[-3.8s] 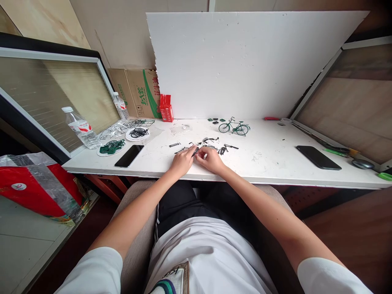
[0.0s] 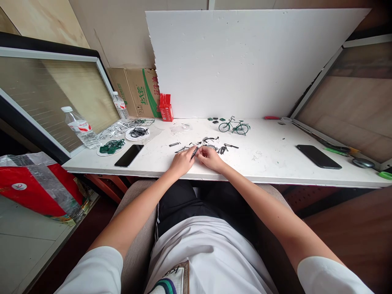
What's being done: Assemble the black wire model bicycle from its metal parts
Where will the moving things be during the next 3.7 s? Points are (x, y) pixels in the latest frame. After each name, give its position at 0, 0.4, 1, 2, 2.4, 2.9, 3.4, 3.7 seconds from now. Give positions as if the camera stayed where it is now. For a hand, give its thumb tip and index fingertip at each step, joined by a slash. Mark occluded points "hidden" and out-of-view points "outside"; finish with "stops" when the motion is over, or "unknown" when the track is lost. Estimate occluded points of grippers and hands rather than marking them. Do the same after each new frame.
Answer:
black model bicycle frame with wheel: (194, 151) (194, 150) (194, 148) (197, 139) (191, 141) (189, 150) stops
left hand: (193, 156)/(196, 146) (193, 156)/(197, 146) (193, 157)/(197, 153) (195, 154)/(198, 147) (195, 144)/(200, 147) (196, 154)/(195, 154) (194, 149)/(198, 143) (198, 151)/(196, 140)
right hand: (196, 154)/(198, 156) (199, 146)/(199, 156) (199, 147)/(197, 159) (205, 142)/(205, 145) (202, 149)/(199, 145) (198, 153)/(193, 152) stops

